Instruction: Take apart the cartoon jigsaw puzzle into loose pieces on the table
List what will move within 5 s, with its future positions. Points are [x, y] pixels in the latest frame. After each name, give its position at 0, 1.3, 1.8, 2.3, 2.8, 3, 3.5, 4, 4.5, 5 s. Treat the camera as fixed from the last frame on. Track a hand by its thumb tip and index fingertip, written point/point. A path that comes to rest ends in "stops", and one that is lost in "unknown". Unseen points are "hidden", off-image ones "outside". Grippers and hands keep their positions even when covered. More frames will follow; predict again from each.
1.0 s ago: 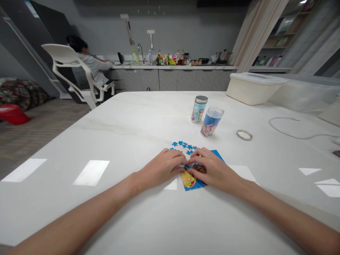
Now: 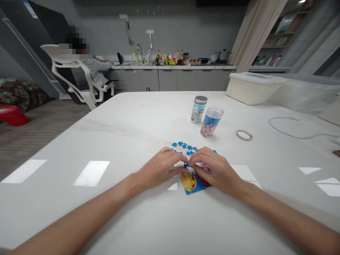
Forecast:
cartoon jigsaw puzzle: [199, 178] [201, 174] [202, 170] [201, 170] [201, 169] [201, 170] [201, 173] stops
blue puzzle piece: [186, 166] [164, 148] [166, 149] hidden hidden hidden hidden hidden hidden hidden
yellow-green puzzle piece: hidden [183, 171] [184, 169] [185, 165] [184, 168] [181, 167] [178, 165] [178, 166] [178, 163] [177, 163]
yellow and blue puzzle piece: hidden hidden hidden hidden hidden [190, 170] [191, 166] [186, 161] stops
left hand: [184, 167]/[187, 165] [164, 149]/[168, 144] [163, 224]/[147, 179] [187, 165]/[169, 162] [183, 170]/[181, 170] [181, 168]/[181, 168] [175, 163]/[177, 162] [177, 164]/[179, 166] [178, 165]/[174, 163] [177, 163]/[178, 159]
right hand: [194, 162]/[190, 167] [189, 172]/[190, 171] [189, 170]/[192, 170] [190, 166]/[189, 166] [193, 167]/[187, 167] [194, 167]/[189, 170] [195, 162]/[189, 163] [192, 167]/[181, 166] [197, 158]/[192, 157] [196, 158]/[192, 152]

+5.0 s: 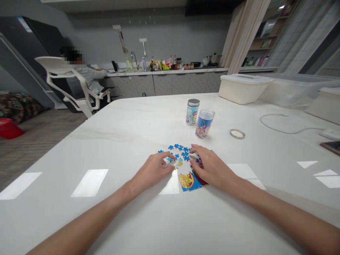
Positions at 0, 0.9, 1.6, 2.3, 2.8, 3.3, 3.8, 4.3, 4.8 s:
left hand: [174, 166]/[175, 161] [166, 159]/[166, 154] [169, 163]/[171, 158] [175, 164]/[170, 163] [183, 185]/[180, 172] [182, 181]/[179, 175] [180, 180]/[178, 177] [182, 180]/[181, 174] [184, 180]/[179, 176]
right hand: [192, 159]/[189, 153] [187, 168]/[180, 157] [186, 169]/[179, 159] [188, 174]/[184, 169] [188, 186]/[184, 178] [187, 186]/[183, 179] [186, 187]/[181, 180] [188, 187]/[185, 177] [190, 185]/[185, 180]

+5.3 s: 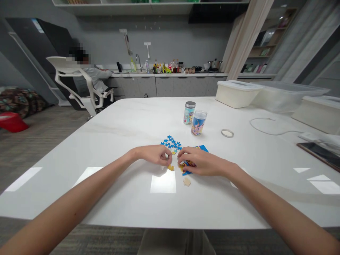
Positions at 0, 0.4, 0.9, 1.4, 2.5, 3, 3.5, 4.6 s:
yellow puzzle piece: [171, 168] [175, 163] [174, 163] [173, 160] [169, 155] hidden hidden hidden
pale yellow puzzle piece: [187, 182] [183, 180] [181, 157] [178, 156] hidden hidden hidden hidden
left hand: [167, 165]/[167, 165] [173, 165]/[173, 162] [167, 160]/[170, 161] [169, 161]/[171, 163] [163, 156]/[165, 155] [175, 162]/[175, 164] [178, 167]/[178, 170] [166, 155]/[166, 156]
right hand: [185, 167]/[181, 167] [185, 182]/[185, 180] [183, 156]/[182, 159] [185, 158]/[180, 159] [183, 171]/[181, 166] [183, 167]/[183, 166] [184, 170]/[184, 166] [185, 161]/[186, 161]

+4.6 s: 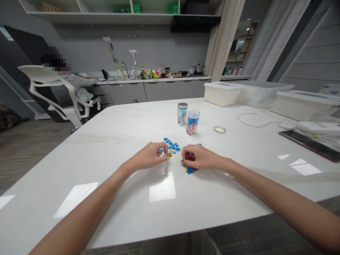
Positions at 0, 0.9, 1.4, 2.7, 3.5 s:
cartoon jigsaw puzzle: [192, 159] [191, 165] [191, 165] [193, 163] [199, 163]
left hand: [165, 157]/[165, 159] [159, 158]/[160, 159] [166, 161]/[173, 158] [183, 168]/[185, 170] [166, 151]/[166, 153]
right hand: [185, 162]/[186, 162] [181, 161]/[181, 160] [188, 156]/[178, 161] [187, 168]/[187, 164] [184, 159]/[179, 155]

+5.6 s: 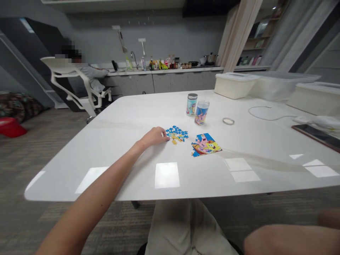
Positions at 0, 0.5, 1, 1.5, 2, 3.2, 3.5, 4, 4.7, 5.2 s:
cartoon jigsaw puzzle: [206, 145] [206, 145] [206, 145] [206, 145] [198, 142] [200, 144] stops
blue edge puzzle piece: hidden hidden hidden hidden [192, 156] [186, 150] [185, 148] [181, 145] hidden hidden
left hand: [166, 139]/[163, 139] [166, 139]/[163, 140] [166, 139]/[164, 139] [178, 150]/[175, 151] [190, 160]/[186, 151] [187, 154]/[187, 150] [184, 150]/[184, 149] [180, 146]/[179, 146] [188, 151]/[187, 149] [190, 151]/[191, 151]

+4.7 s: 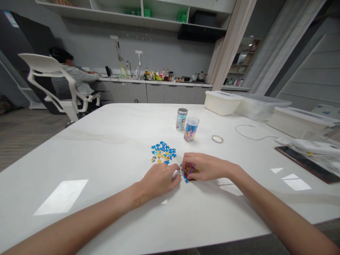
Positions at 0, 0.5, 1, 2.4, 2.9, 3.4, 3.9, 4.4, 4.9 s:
cartoon jigsaw puzzle: [191, 169] [192, 170] [192, 170] [198, 176] stops
small cluster of joined puzzle pieces: hidden hidden hidden [186, 167] [183, 163] [183, 162] stops
left hand: [178, 175]/[178, 171] [181, 175]/[181, 174] [180, 175]/[182, 176] [180, 169]/[178, 172] [179, 164]/[177, 166] [179, 163]/[175, 165] [185, 162]/[177, 165] [185, 162]/[173, 165] [184, 160]/[176, 164]
right hand: [191, 178]/[186, 173] [191, 178]/[187, 171] [190, 179]/[188, 173] [187, 170]/[184, 168] [184, 171]/[182, 162] [185, 169]/[180, 161] [180, 169]/[179, 162] [184, 169]/[181, 160] [183, 170]/[182, 163]

